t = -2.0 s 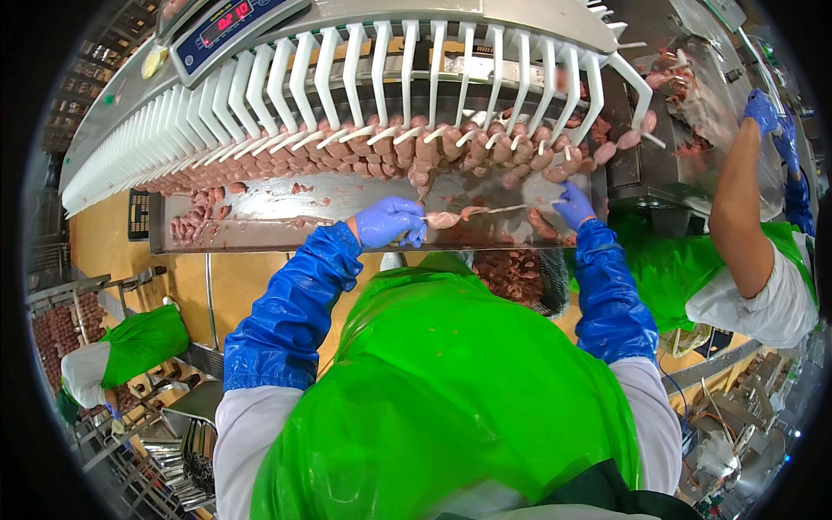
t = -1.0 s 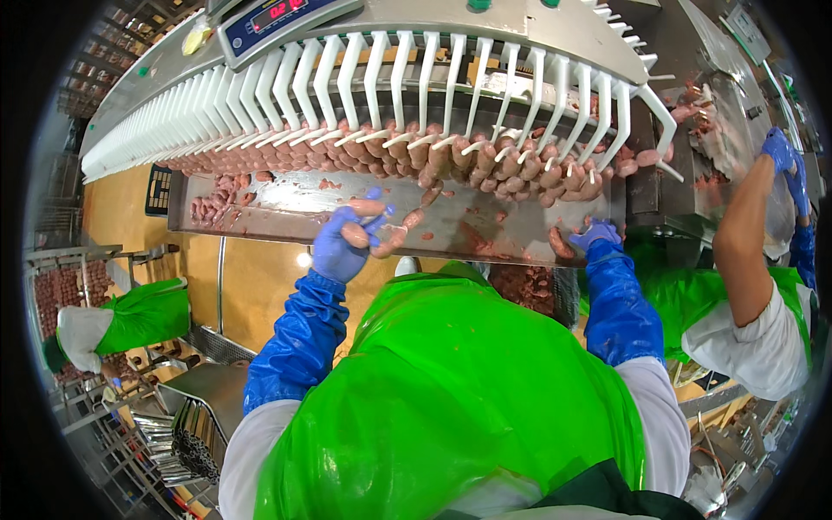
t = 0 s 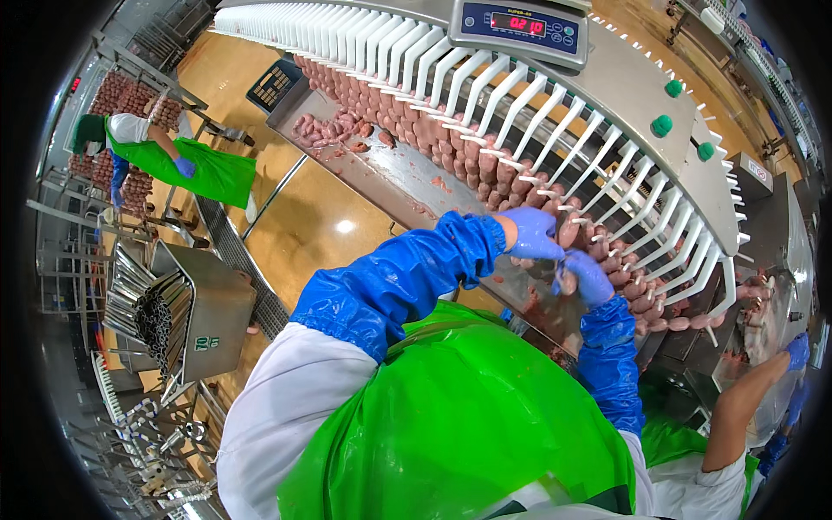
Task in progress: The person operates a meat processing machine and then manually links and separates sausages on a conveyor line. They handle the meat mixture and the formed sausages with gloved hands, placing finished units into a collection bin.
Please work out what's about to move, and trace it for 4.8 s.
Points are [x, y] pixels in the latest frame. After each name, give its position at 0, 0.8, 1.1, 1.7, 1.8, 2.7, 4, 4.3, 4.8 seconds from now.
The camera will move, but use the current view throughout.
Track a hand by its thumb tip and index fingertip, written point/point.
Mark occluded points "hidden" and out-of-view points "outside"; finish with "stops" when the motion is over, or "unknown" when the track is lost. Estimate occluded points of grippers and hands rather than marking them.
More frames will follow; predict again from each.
long string of linked sausages: [546, 260] hidden hidden [537, 270] [554, 272] [525, 282] [536, 273] [538, 275] [531, 271]
left hand: [558, 255]/[544, 244] [504, 247]/[509, 239] [563, 280]/[577, 269] [553, 328]/[546, 324] [547, 327]/[542, 324] [525, 308]/[511, 315] [524, 311]/[531, 298] [526, 318]/[526, 304] [514, 318]/[512, 307]
right hand: [557, 255]/[550, 248] [587, 287]/[594, 287] [589, 290]/[582, 290] [570, 303]/[573, 304] [594, 316]/[600, 317] [569, 294]/[571, 290] [556, 284]/[542, 271] [561, 275]/[544, 267] [547, 282]/[543, 271]

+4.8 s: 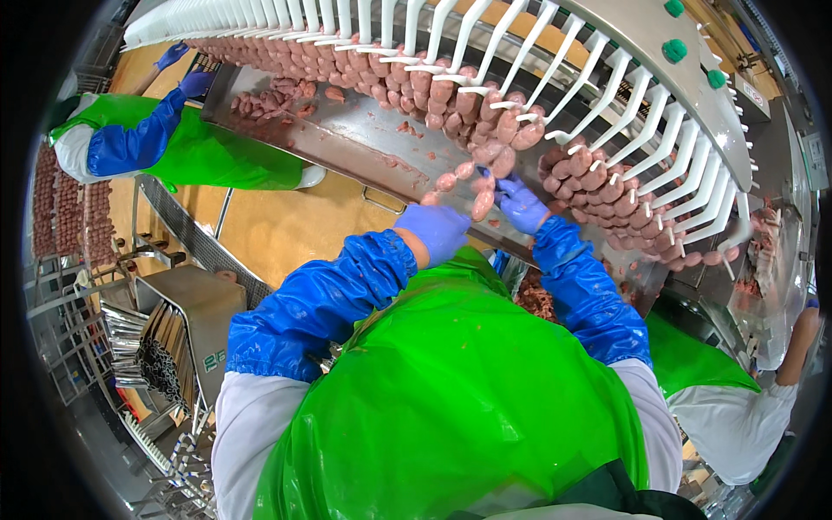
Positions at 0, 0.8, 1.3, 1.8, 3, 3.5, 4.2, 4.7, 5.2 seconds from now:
long string of linked sausages: [473, 186] [506, 196] [517, 186] [490, 166] hidden hidden hidden hidden hidden
short chain of pink sausage links: hidden hidden hidden hidden [499, 215] [522, 215] [530, 293] [520, 267] [574, 309]
left hand: [461, 242]/[458, 229] [504, 197]/[505, 206] [514, 183]/[518, 196] [457, 178]/[464, 170] [481, 296]/[481, 295] [478, 244]/[489, 230] [512, 274]/[517, 266] [526, 294]/[533, 291] [550, 302]/[571, 291]
right hand: [494, 193]/[487, 182] [492, 231]/[504, 210] [512, 218]/[506, 222] [577, 227]/[583, 227] [556, 234]/[559, 231] [479, 293]/[477, 298] [579, 318]/[574, 293] [554, 325]/[586, 261] [605, 294]/[604, 209]

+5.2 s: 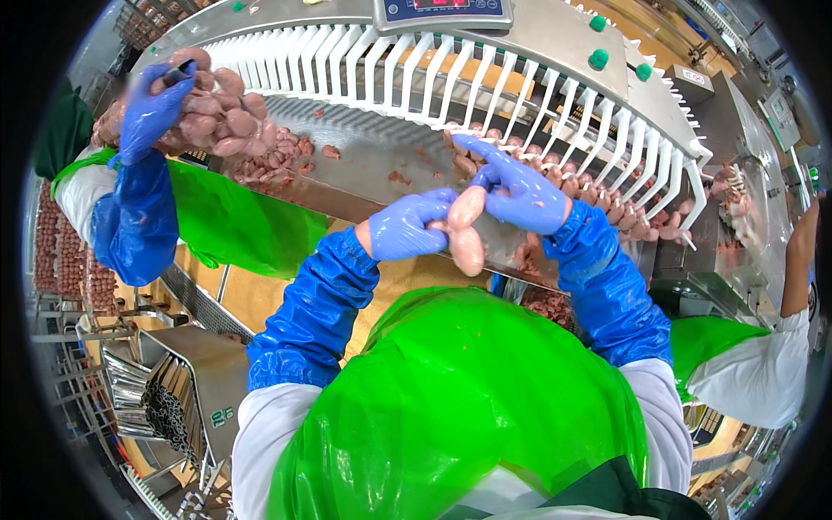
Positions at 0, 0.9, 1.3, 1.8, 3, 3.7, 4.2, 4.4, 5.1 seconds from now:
short chain of pink sausage links: [464, 227] [403, 171] [400, 176] [444, 199] [571, 204] outside outside stops
small bunch of pink sausages: outside outside outside outside outside outside [332, 149] [381, 133] hidden
left hand: [445, 228]/[462, 219] [408, 174]/[420, 172] [398, 176]/[401, 166] [444, 212]/[438, 225] [424, 133]/[439, 119] outside [326, 104]/[336, 109] [361, 110]/[364, 105] [427, 198]/[438, 189]
right hand: [481, 206]/[460, 146] [425, 185]/[423, 167] [420, 193]/[431, 199] [463, 213]/[469, 215] [575, 204]/[566, 199] outside [530, 65]/[525, 61] [455, 192]/[450, 188] [401, 197]/[404, 189]

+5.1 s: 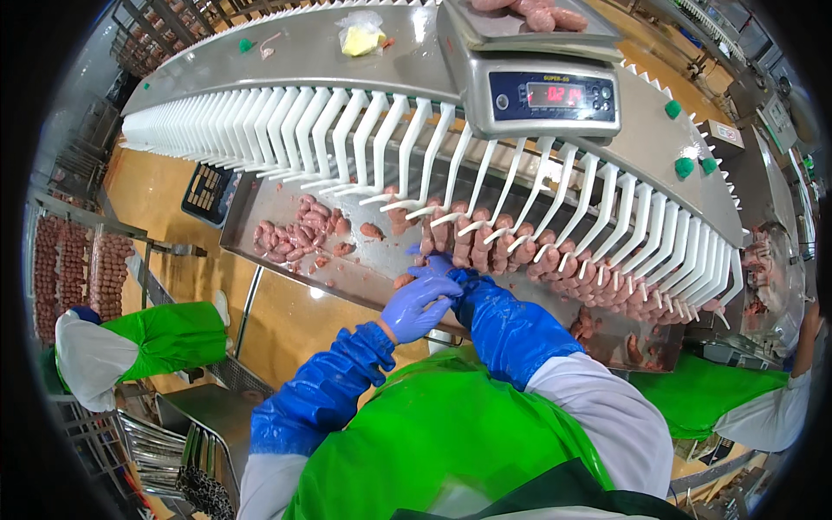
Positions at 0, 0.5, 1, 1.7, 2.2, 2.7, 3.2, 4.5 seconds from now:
string of linked sausages: [413, 273] [455, 283] [446, 265] [423, 255] [437, 257] [424, 271] [385, 263] hidden
left hand: [445, 302]/[456, 291] [438, 285]/[441, 277] [429, 282]/[440, 282] [406, 280]/[395, 278] [447, 318]/[446, 304] [430, 309]/[440, 295] [413, 321]/[415, 315] [590, 348]/[586, 323]
right hand: [414, 276]/[416, 266] [472, 295]/[477, 293] [492, 267]/[499, 256] [422, 265]/[416, 260] [462, 255]/[434, 252] [444, 268]/[416, 268] [396, 281]/[393, 275] [650, 339]/[656, 340]

